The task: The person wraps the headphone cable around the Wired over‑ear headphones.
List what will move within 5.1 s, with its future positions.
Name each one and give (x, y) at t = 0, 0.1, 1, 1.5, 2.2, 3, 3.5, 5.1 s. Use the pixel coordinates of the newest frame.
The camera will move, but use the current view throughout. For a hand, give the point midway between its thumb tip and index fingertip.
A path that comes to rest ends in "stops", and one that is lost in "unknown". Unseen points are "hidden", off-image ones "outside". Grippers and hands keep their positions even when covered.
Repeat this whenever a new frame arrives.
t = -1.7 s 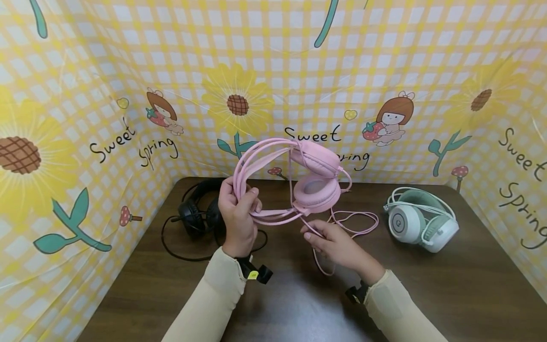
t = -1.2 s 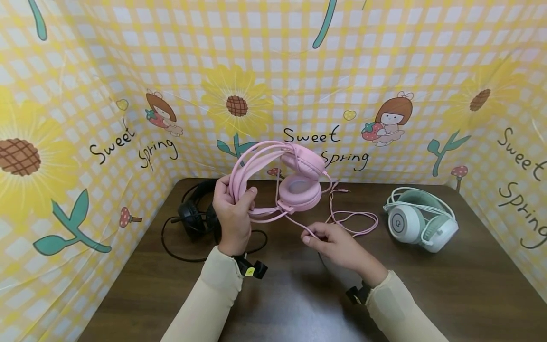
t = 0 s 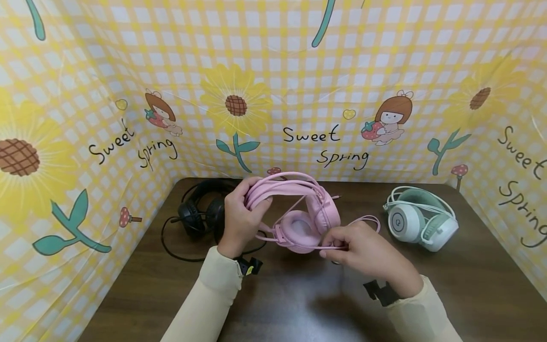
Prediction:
pink wired over-ear headphones: (297, 213) (297, 215) (295, 237) (295, 244) (298, 250) (303, 263) (310, 264) (326, 236)
left hand: (259, 190) (260, 191) (265, 198) (265, 202) (267, 208) (267, 212) (268, 211) (258, 196)
right hand: (313, 252) (316, 254) (322, 254) (335, 246) (342, 242) (342, 243) (337, 240) unknown

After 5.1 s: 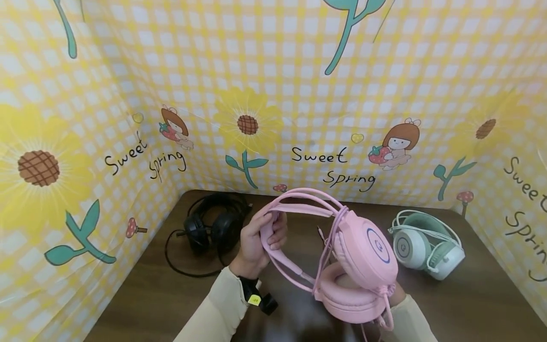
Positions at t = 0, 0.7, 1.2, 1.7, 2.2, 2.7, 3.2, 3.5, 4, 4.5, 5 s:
pink wired over-ear headphones: (335, 256) (339, 236) (333, 221) (327, 216) (319, 212) (305, 205) (298, 207) (295, 207) (295, 215) (295, 223) (296, 226)
left hand: (269, 213) (272, 212) (268, 209) (266, 207) (262, 205) (252, 198) (249, 198) (250, 198) (252, 202) (255, 205) (258, 206)

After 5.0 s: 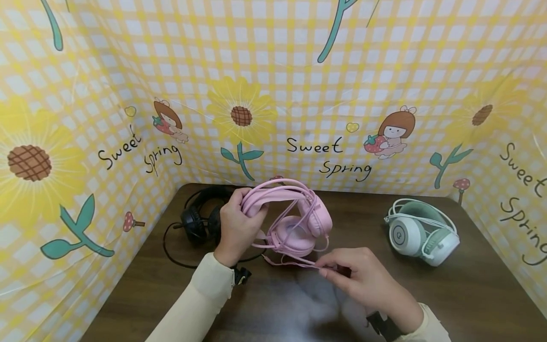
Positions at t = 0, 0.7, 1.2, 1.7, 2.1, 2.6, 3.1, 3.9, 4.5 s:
pink wired over-ear headphones: (291, 218) (287, 231) (282, 240) (281, 247) (275, 256) (275, 269) (279, 273) (272, 280) (286, 284)
left hand: (253, 198) (254, 200) (254, 205) (253, 211) (253, 218) (256, 229) (258, 227) (244, 225) (254, 226)
right hand: (308, 268) (320, 272) (322, 268) (330, 262) (333, 259) (333, 259) (333, 253) (338, 257) (326, 239)

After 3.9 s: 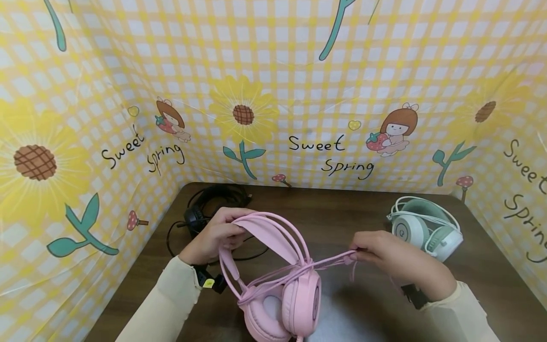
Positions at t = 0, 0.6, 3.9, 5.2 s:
pink wired over-ear headphones: (275, 277) (289, 282) (319, 208) (301, 191)
left hand: (247, 223) (256, 224) (251, 184) (244, 183)
right hand: (341, 255) (328, 237) unknown

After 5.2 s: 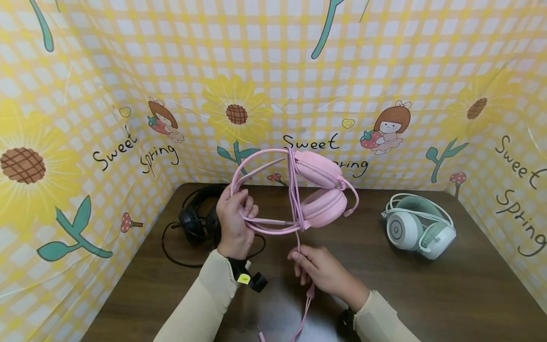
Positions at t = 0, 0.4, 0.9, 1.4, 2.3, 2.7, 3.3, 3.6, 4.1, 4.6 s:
pink wired over-ear headphones: (295, 190) (287, 188) (279, 186) (268, 183) (265, 191) (266, 198) (269, 211) (272, 220) (273, 228) (268, 237)
left hand: (238, 183) (233, 183) (227, 179) (217, 175) (219, 181) (224, 185) (232, 192) (237, 195) (241, 200) (241, 206)
right hand: (281, 258) (281, 265) (283, 263) (289, 260) (296, 259) (300, 260) (307, 263) (312, 265) (323, 259) (328, 254)

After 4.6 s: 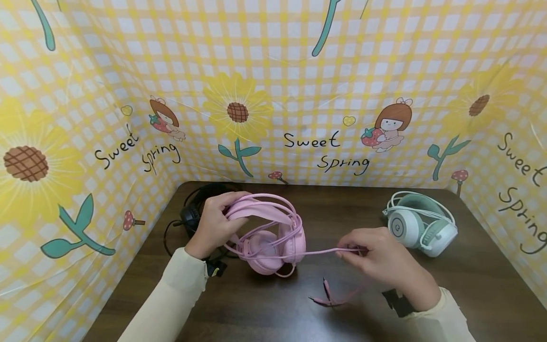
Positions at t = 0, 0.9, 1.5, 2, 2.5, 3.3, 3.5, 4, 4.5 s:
pink wired over-ear headphones: (268, 235) (267, 246) (268, 250) (269, 253) (271, 261) (280, 274) (285, 278) (295, 282) (302, 281)
left hand: (242, 204) (245, 214) (243, 217) (243, 219) (242, 223) (247, 230) (249, 231) (252, 229) (256, 225)
right hand: (328, 251) (338, 246) (340, 244) (343, 243) (348, 241) (347, 235) (344, 235) (337, 234) (331, 231)

